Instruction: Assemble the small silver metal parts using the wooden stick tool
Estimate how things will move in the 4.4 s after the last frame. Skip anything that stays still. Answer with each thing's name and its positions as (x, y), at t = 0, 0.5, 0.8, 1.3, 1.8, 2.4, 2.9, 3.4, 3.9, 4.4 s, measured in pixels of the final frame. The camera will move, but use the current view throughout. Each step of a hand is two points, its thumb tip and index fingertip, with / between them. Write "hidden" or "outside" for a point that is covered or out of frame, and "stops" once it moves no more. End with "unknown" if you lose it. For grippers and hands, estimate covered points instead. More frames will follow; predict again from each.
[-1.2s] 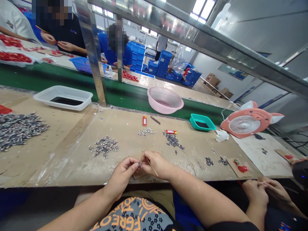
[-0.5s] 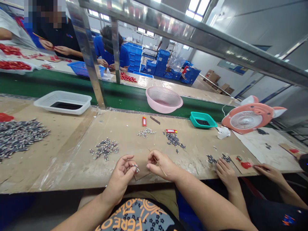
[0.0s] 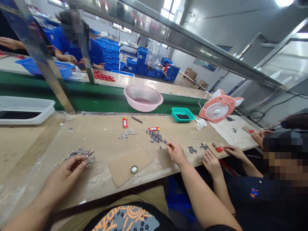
thin wooden stick: (172, 155) (163, 154) (161, 152) (141, 170) (138, 178) (140, 173) (145, 178) (142, 178) (141, 181) (142, 174)
small dark gray metal part: hidden hidden hidden (146, 161) (123, 179) (118, 179) stops
left hand: (88, 163)/(88, 160) (93, 164)/(94, 159) (108, 174)/(112, 168) (123, 185)/(127, 177) (121, 181)/(121, 180) (116, 177)/(117, 178) stops
right hand: (167, 146)/(166, 146) (161, 149)/(162, 148) (162, 148)/(161, 147) (147, 160)/(147, 160) (129, 177)/(128, 176) (142, 174)/(137, 175) (139, 177)/(132, 182) (133, 177)/(127, 182) (133, 180)/(126, 185) (141, 171)/(137, 174)

